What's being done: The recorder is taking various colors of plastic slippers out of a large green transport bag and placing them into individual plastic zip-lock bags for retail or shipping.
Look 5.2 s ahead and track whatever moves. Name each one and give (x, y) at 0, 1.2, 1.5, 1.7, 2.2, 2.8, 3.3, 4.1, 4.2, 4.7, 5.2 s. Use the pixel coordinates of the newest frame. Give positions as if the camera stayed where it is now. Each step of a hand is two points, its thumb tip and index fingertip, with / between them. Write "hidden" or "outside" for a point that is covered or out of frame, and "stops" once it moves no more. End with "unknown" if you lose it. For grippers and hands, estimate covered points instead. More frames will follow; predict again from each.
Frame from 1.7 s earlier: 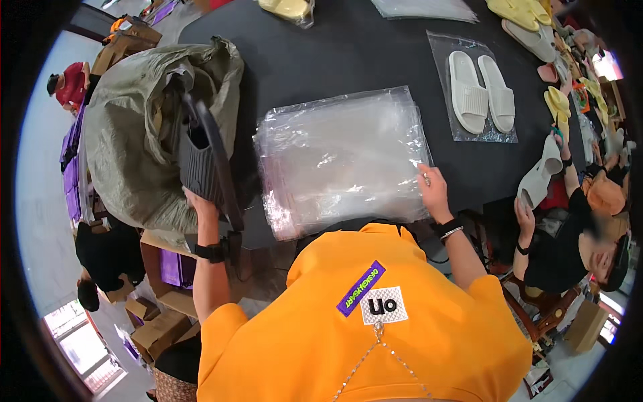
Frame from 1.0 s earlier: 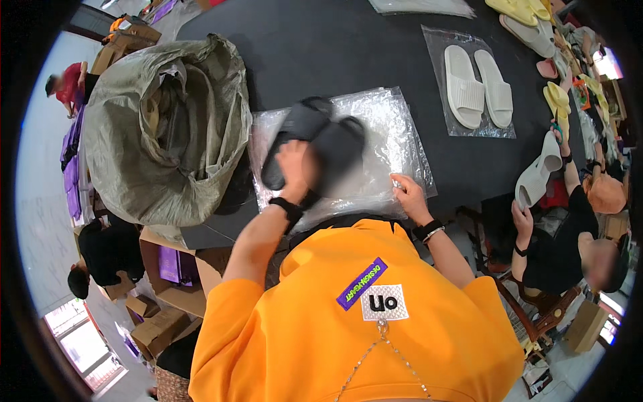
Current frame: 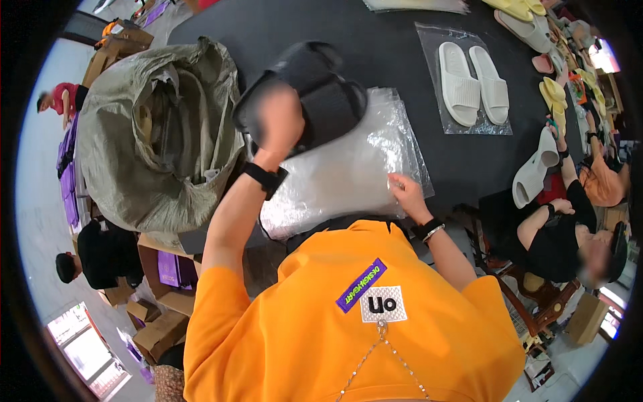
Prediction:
pair of black slippers: (301, 100) (334, 163) (326, 146) (356, 157) (439, 158) (515, 95) (477, 77) stops
left hand: (293, 109)/(295, 102) (338, 154)/(341, 144) (318, 148)/(322, 135) (329, 163)/(336, 146) (360, 168)/(371, 151) (336, 205)/(335, 181) (337, 206)/(328, 175) (185, 142)/(182, 134) (157, 143)/(157, 144) (127, 172)/(123, 170) (145, 148)/(143, 147)
right hand: (393, 186)/(390, 177) (398, 194)/(391, 189) (401, 190)/(399, 178) (393, 175)/(398, 145) (418, 168)/(416, 151) (474, 106)/(490, 96) (371, 207)/(363, 191) (375, 209)/(375, 196) (377, 210)/(377, 197) (379, 214)/(379, 201) (386, 211)/(387, 204)

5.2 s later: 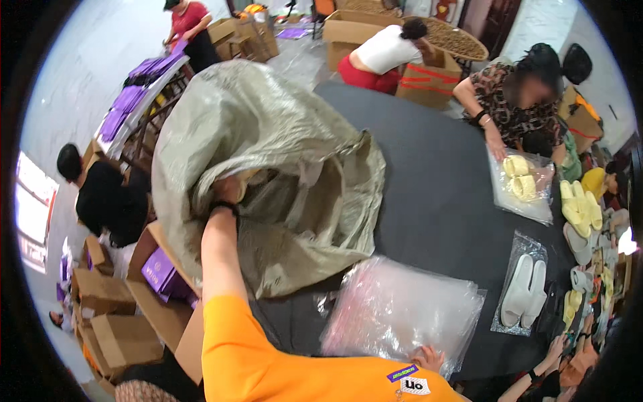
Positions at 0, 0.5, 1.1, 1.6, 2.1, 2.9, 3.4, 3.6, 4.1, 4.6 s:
pair of black slippers: hidden hidden (433, 341) (421, 342) (411, 330) (417, 332) (418, 327) (404, 331) (377, 333) (449, 341)
large green woven sack: (266, 179) (278, 183) (274, 201) stops
clear plastic zip bag: hidden hidden (407, 266) (406, 320) (403, 315) (406, 318) (409, 315) (409, 318) (409, 316) (410, 322)
left hand: (235, 176)/(231, 172) (259, 192)/(262, 168) (368, 298)/(399, 258) (394, 295)/(399, 286) (351, 312)/(340, 297) (372, 334)/(385, 318) (398, 314)/(411, 309) (379, 318)/(392, 312) (332, 313)/(336, 305) (391, 311)/(406, 300)
right hand: (411, 364)/(415, 359) (413, 365)/(417, 359) (446, 346)/(444, 329) (441, 349)/(448, 335) (444, 351)/(444, 341) (443, 351)/(443, 346) (445, 357)/(444, 353) (447, 359)/(446, 355) (463, 351)/(459, 353) (439, 356)/(441, 350)

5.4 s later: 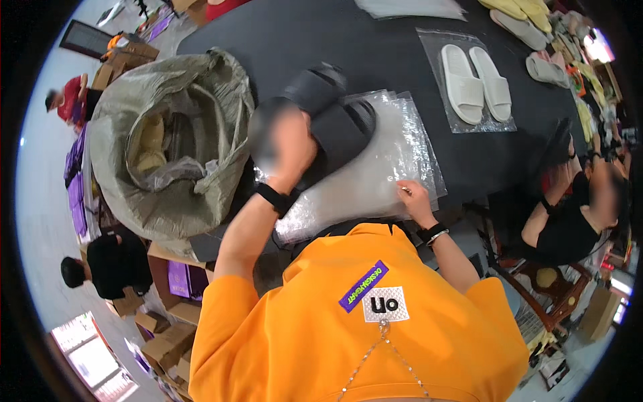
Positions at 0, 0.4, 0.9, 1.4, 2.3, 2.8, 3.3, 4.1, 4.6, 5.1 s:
pair of black slippers: (313, 126) (287, 163) (342, 153) (388, 141) (486, 80) stops
pair of white slippers: hidden hidden hidden hidden hidden hidden hidden hidden (242, 114) (279, 126)
large green woven sack: (171, 144) (171, 144) (171, 144) (171, 144) (171, 144) (171, 144) (165, 143) (162, 146) (153, 149) (153, 149)
clear plastic zip bag: (347, 166) (347, 166) (347, 166) (347, 166) (335, 163) (347, 158) (352, 158) (350, 143) (356, 143) (356, 153)
clear plastic zip bag: hidden hidden hidden hidden hidden hidden hidden hidden (247, 110) (275, 133)
left hand: (303, 133)/(305, 125) (276, 172)/(276, 163) (328, 167)/(338, 148) (355, 154)/(363, 134) (248, 167)/(248, 161) (190, 163)/(189, 150) (156, 188)/(154, 183) (147, 202)/(139, 198) (261, 161)/(265, 142) (267, 165)/(259, 143)
right hand: (402, 190)/(400, 185) (405, 192)/(403, 186) (386, 176)/(394, 140) (419, 159)/(416, 142) (404, 145)/(403, 135) (373, 172)/(370, 168) (373, 176)/(369, 171) (389, 128)/(394, 106) (386, 106)/(398, 83) (373, 119)/(382, 107)

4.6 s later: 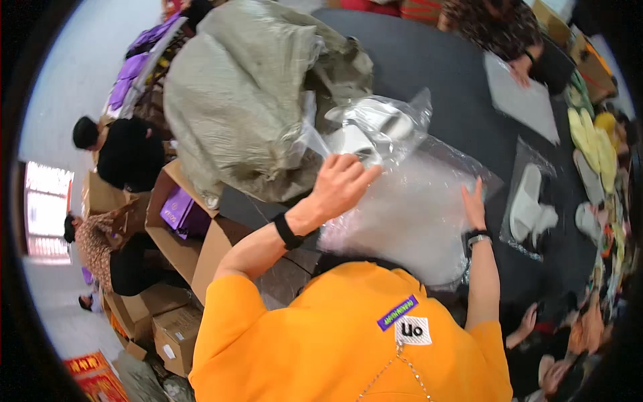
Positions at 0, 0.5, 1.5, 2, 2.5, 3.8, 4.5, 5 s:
pair of white slippers: (370, 129) (381, 154) (364, 161) (309, 173) (282, 127) (368, 188) (376, 185) (428, 201)
clear plastic zip bag: (417, 201) (414, 210) (426, 208) (411, 197) (394, 204) (423, 200) (410, 211) (409, 234)
clear plastic zip bag: (377, 129) (373, 158) (369, 163) (310, 171) (279, 126) (360, 188) (372, 183) (421, 208)
left hand: (358, 179)/(376, 167) (347, 179)/(355, 157) (298, 77)/(307, 78) (217, 99)/(220, 103) (173, 82)/(186, 75) (294, 121)/(293, 125) (338, 114)/(337, 117) (384, 234)/(384, 233)
right hand: (463, 189)/(481, 176) (447, 193)/(457, 186) (459, 188)/(449, 192) (425, 165)/(415, 167) (376, 175)/(386, 160) (434, 199)/(438, 191) (448, 230)/(454, 215) (453, 253)/(462, 236)

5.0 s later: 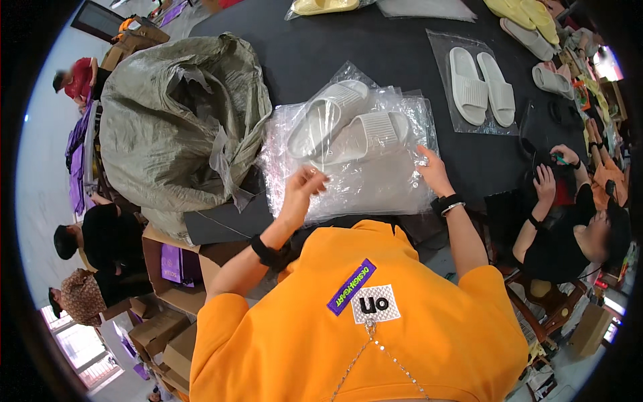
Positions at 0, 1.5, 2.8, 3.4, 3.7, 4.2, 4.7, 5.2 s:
pair of white slippers: (347, 126) (360, 117) (272, 170) (373, 140) (335, 114) (305, 66) (238, 83) (383, 161)
clear plastic zip bag: (344, 136) (349, 120) (344, 145) (350, 146) (366, 142) (361, 133) (341, 144) (323, 138)
left hand: (321, 177)/(321, 177) (334, 138)/(331, 124) (262, 179)/(261, 169) (367, 144)/(370, 132) (330, 116)/(333, 110) (293, 71)/(289, 58) (226, 83)/(221, 69) (374, 165)/(382, 140)
right hand: (418, 167)/(419, 147) (401, 148)/(414, 136) (427, 164)/(426, 163) (415, 169)/(416, 166) (421, 185)/(424, 178) (426, 179)/(419, 177) (397, 168)/(386, 156) (398, 152)/(394, 140)

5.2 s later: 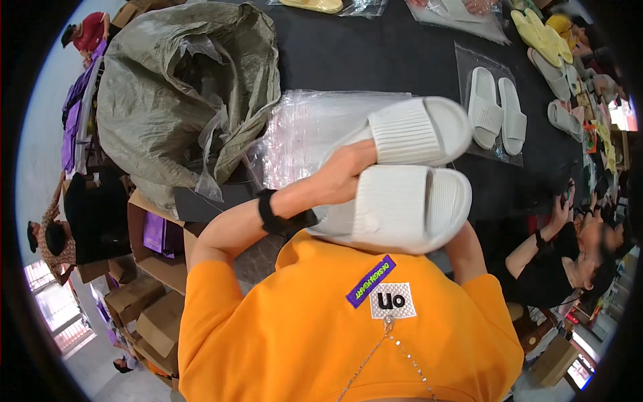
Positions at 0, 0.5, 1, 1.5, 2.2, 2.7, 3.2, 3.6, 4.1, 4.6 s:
pair of white slippers: (394, 176) (312, 115) (313, 154) (319, 116) (320, 132) (400, 142) (425, 145) (530, 104) (529, 111) (529, 111)
clear plastic zip bag: (337, 141) (356, 148) (348, 147) (363, 149) stops
left hand: (384, 178)/(397, 154) (306, 120)/(306, 116) (306, 164)/(312, 153) (304, 123)/(308, 112) (309, 136)/(313, 130) (389, 144)/(399, 142) (413, 144)/(425, 139) (357, 157)/(366, 148) (341, 169)/(346, 150) (343, 197)/(347, 170)
right hand: (402, 159)/(399, 146) (398, 164)/(394, 150) (407, 161)/(401, 158) (407, 182)/(415, 162) (422, 186)/(422, 177) (427, 171)/(434, 143) (450, 163)/(445, 140) (539, 140)/(552, 131) (452, 140)/(452, 133) (410, 164)/(413, 148)

